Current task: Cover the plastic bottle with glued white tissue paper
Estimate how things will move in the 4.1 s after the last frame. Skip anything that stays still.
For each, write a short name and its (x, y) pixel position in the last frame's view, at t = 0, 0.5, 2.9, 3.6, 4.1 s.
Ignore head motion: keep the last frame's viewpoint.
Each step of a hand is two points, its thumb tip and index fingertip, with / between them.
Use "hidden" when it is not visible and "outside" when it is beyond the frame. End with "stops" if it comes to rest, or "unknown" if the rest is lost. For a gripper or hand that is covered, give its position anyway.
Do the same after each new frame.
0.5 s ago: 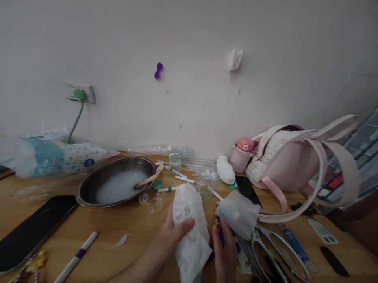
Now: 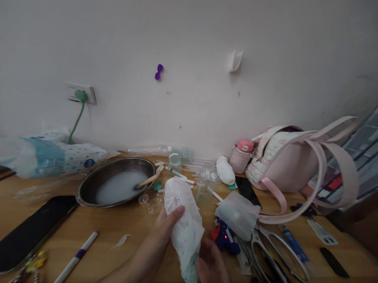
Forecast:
tissue-covered plastic bottle: (185, 226) (182, 220) hidden (186, 227) (192, 229)
white tissue sheet: (237, 214) (237, 214) (181, 200) (185, 216) (192, 219)
right hand: (201, 254)/(197, 237) (222, 236)/(218, 233) (174, 207)/(179, 191) (191, 210)/(198, 195) (188, 219)/(193, 201)

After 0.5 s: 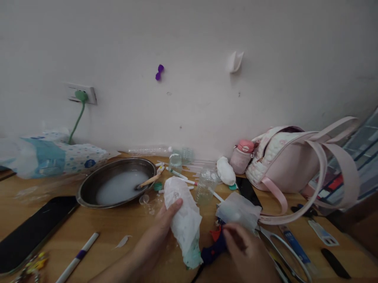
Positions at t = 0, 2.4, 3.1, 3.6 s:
tissue-covered plastic bottle: (184, 221) hidden (187, 227) (193, 230)
white tissue sheet: (238, 211) (182, 201) (186, 216) (193, 220)
right hand: (223, 236)/(219, 234) (175, 208)/(180, 192) (192, 210)/(199, 195) (189, 220)/(194, 202)

